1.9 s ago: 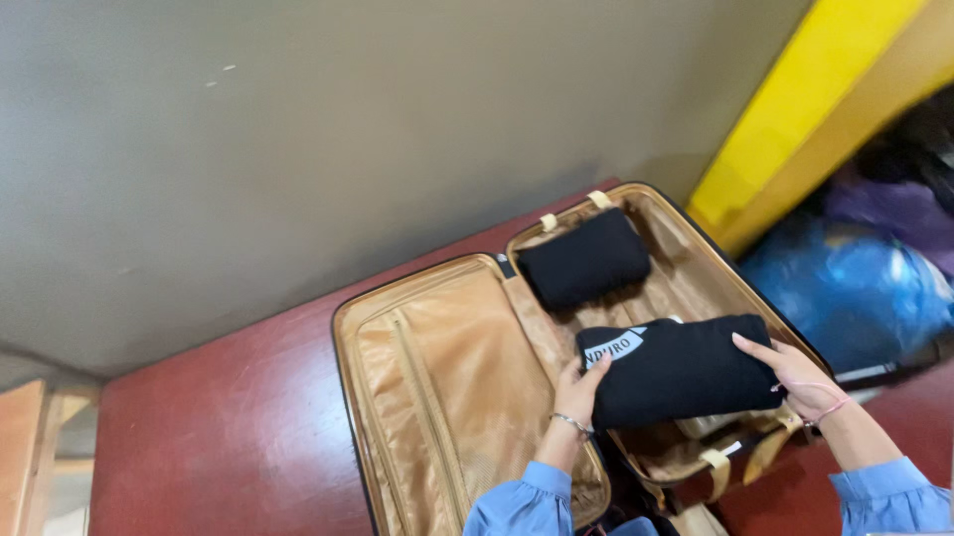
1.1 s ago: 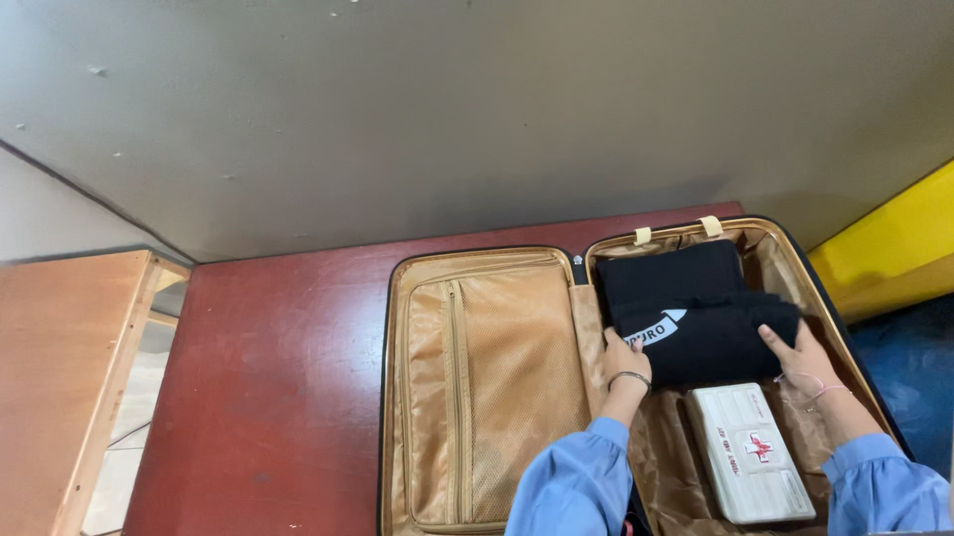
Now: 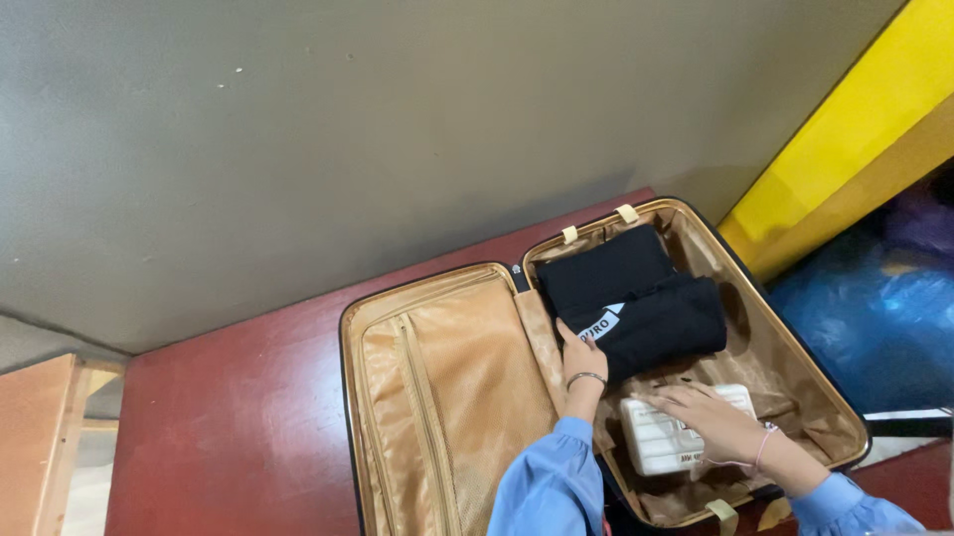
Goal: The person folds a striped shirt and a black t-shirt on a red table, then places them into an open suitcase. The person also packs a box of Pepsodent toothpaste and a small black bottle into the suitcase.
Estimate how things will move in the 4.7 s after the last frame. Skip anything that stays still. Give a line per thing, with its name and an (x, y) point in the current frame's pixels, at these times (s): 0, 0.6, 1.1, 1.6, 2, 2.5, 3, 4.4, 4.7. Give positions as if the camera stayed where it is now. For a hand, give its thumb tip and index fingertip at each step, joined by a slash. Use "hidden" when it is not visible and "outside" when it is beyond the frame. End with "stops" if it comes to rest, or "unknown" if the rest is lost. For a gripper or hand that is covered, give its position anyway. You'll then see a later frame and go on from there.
folded black t-shirt with white logo: (656, 328) (662, 334) (662, 352) (653, 350) (644, 349) (657, 349) (667, 353) (660, 378) (660, 378)
white first aid kit box: (686, 429) (693, 452) stops
left hand: (588, 338)/(553, 318) (606, 338)/(562, 326) (599, 352)/(566, 335) (584, 350)/(575, 325) (663, 388)/(663, 346) (632, 401)/(631, 359) (634, 398)/(624, 365) outside outside
right hand: (700, 475)/(639, 394) (639, 428)/(643, 391) (703, 323)/(720, 330) (695, 317)/(716, 316) (669, 361)/(654, 325) (696, 372)/(690, 334) (712, 386)/(712, 341) outside outside

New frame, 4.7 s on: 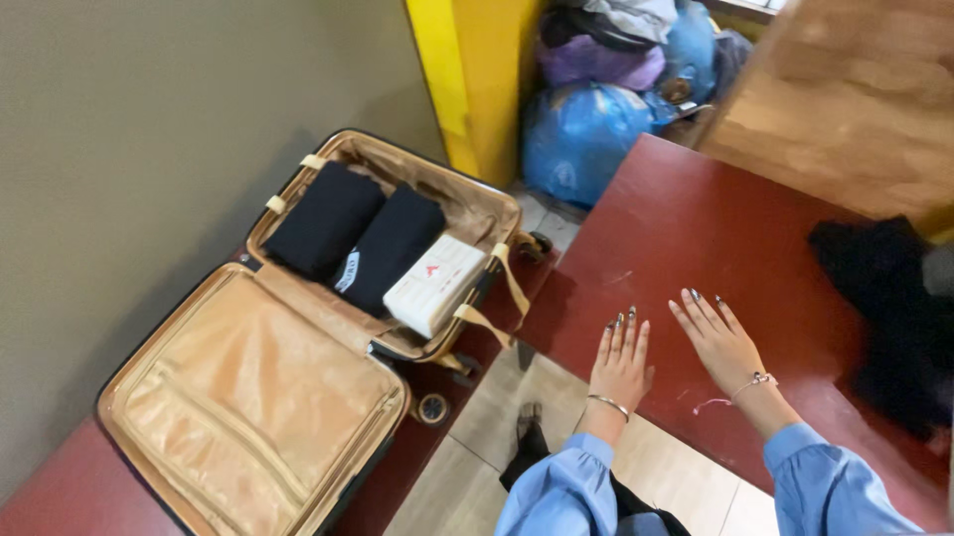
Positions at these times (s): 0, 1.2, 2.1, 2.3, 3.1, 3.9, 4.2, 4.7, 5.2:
black sweatshirt with orange logo: (917, 365) (917, 365) (953, 382) outside (906, 379) (903, 378) (851, 339) (731, 320) (729, 322)
left hand: (650, 367)/(641, 321) (830, 392)/(842, 353) (935, 410)/outside (927, 407)/(950, 406) (900, 409)/(884, 380) (887, 353)/(884, 350) (812, 309)/(819, 290) (746, 340)/(727, 338) (753, 323)/(701, 326)
right hand: (699, 347)/(675, 300) outside outside outside outside outside outside (947, 440)/outside outside

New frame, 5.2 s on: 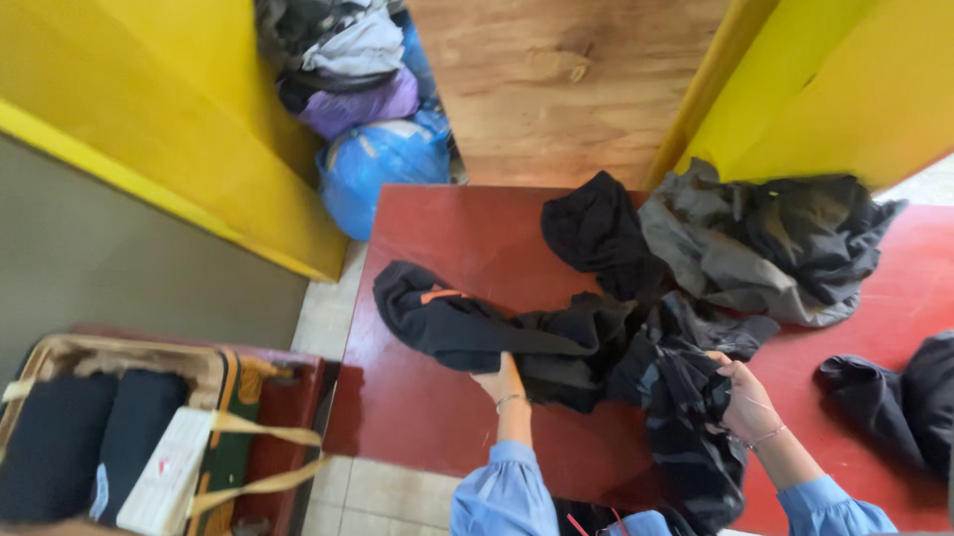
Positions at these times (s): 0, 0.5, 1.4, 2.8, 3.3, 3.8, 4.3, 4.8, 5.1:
black sweatshirt with orange logo: (499, 337) (573, 286) (654, 264) stops
black shirt with gray stripes: (689, 409) (716, 363) (624, 281) (547, 300) (529, 309) (509, 291) (469, 312) stops
left hand: (503, 341)/(472, 354) (608, 289)/(598, 278) (567, 241)/(556, 235) (467, 245)/(481, 247) (496, 266)/(486, 256) (448, 245)/(424, 239) (429, 271)/(427, 259) (429, 300)/(419, 278) (419, 299)/(414, 283)
right hand: (720, 366)/(701, 353) (843, 357)/(828, 367) (755, 250)/(755, 250) (700, 278)/(707, 257) (658, 247)/(657, 230) (663, 207)/(660, 191) (551, 296)/(559, 259) (557, 276)/(560, 264) (562, 294)/(573, 280)

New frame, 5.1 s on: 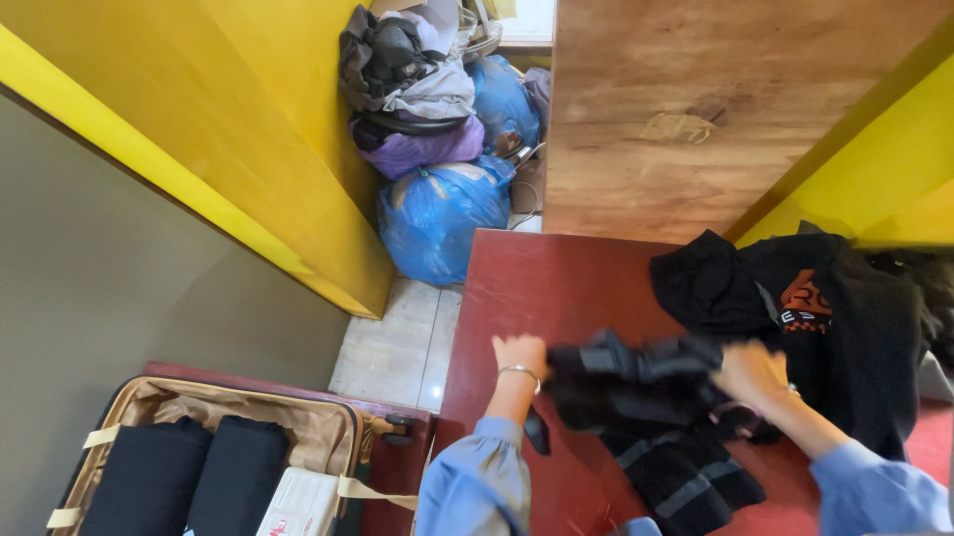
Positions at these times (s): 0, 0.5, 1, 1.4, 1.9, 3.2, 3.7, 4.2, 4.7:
black shirt with gray stripes: (644, 405) (697, 160) (603, 320) (593, 360) (574, 356) (621, 388) (622, 398) (609, 400) (591, 389)
left hand: (549, 371)/(539, 353) (557, 172)/(538, 139) (522, 414)/(525, 402) (504, 433)/(507, 418) (655, 435)/(642, 414) (729, 502)/(715, 501) (632, 517)/(618, 487) (597, 494)/(593, 469) (549, 391)/(556, 375)
right hand: (710, 375)/(716, 359) (788, 184)/(784, 155) (694, 406)/(683, 390) (704, 448)/(692, 420) (609, 522)/(600, 490) (754, 452)/(743, 401) (727, 432)/(728, 415) (692, 475)/(672, 403) (609, 415)/(605, 411)

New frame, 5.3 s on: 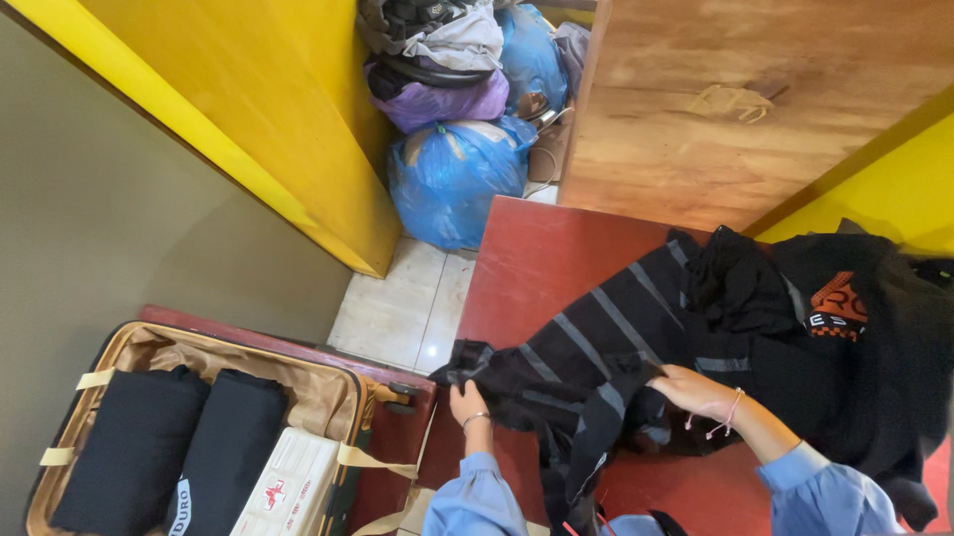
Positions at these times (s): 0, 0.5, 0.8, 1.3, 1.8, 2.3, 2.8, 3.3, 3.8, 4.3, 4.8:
black shirt with gray stripes: (596, 369) (621, 374) (640, 383) (662, 407) (705, 403) (760, 455) (820, 486) (824, 475) (852, 526) (752, 526) (543, 482)
left hand: (467, 367)/(453, 365) (541, 347)/(548, 341) (599, 378)/(619, 385) (655, 435)/(650, 456) (608, 465)/(598, 437) (612, 506)/(614, 461) (705, 534)/(662, 481) outside/(653, 490) outside/(846, 510) (700, 505)/(715, 497) (515, 490)/(517, 476)
right hand: (647, 380)/(638, 377) (647, 417)/(625, 381) (668, 458)/(676, 429) (705, 437)/(690, 398) (778, 412)/(771, 383) outside/(850, 465) outside outside outside outside/(892, 460) (581, 510)/(580, 484)

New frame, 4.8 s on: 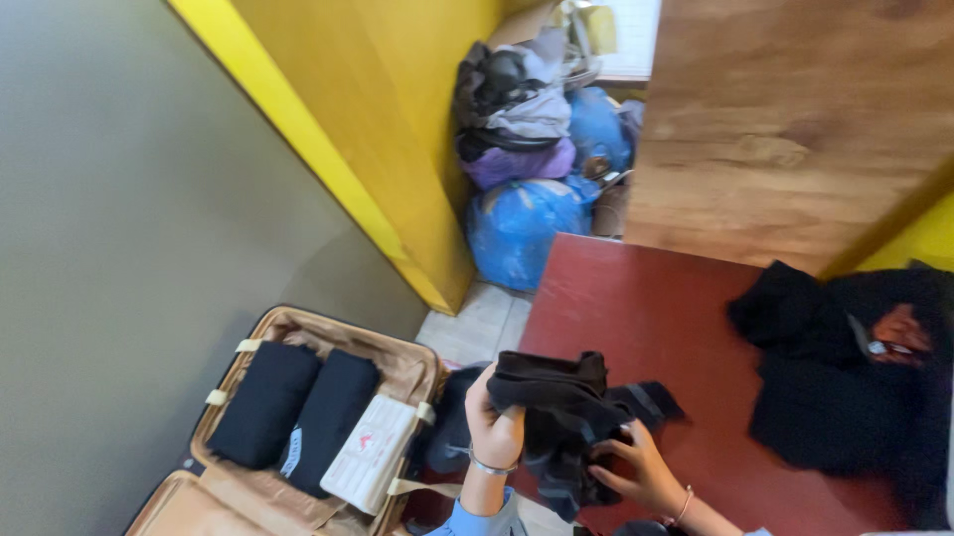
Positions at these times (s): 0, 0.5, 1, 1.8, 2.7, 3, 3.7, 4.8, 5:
black shirt with gray stripes: (555, 420) (530, 356) (553, 344) (549, 312) (573, 308) (623, 310) (706, 361) (688, 420) (685, 419)
left hand: (525, 388)/(527, 378) (476, 299)/(465, 283) (518, 282)/(514, 270) (446, 250)/(444, 242) (454, 225)/(451, 217) (470, 212)/(468, 213) (516, 377)/(542, 366) (596, 353)/(605, 331) (599, 351)/(610, 335)
right hand: (593, 473)/(594, 452) (552, 442)/(573, 393) (559, 408)/(570, 394) (716, 353)/(726, 341) (769, 412)/(774, 395) (842, 369)/(847, 341) (886, 475)/(870, 436) (745, 453)/(746, 428) (739, 436)/(740, 406)

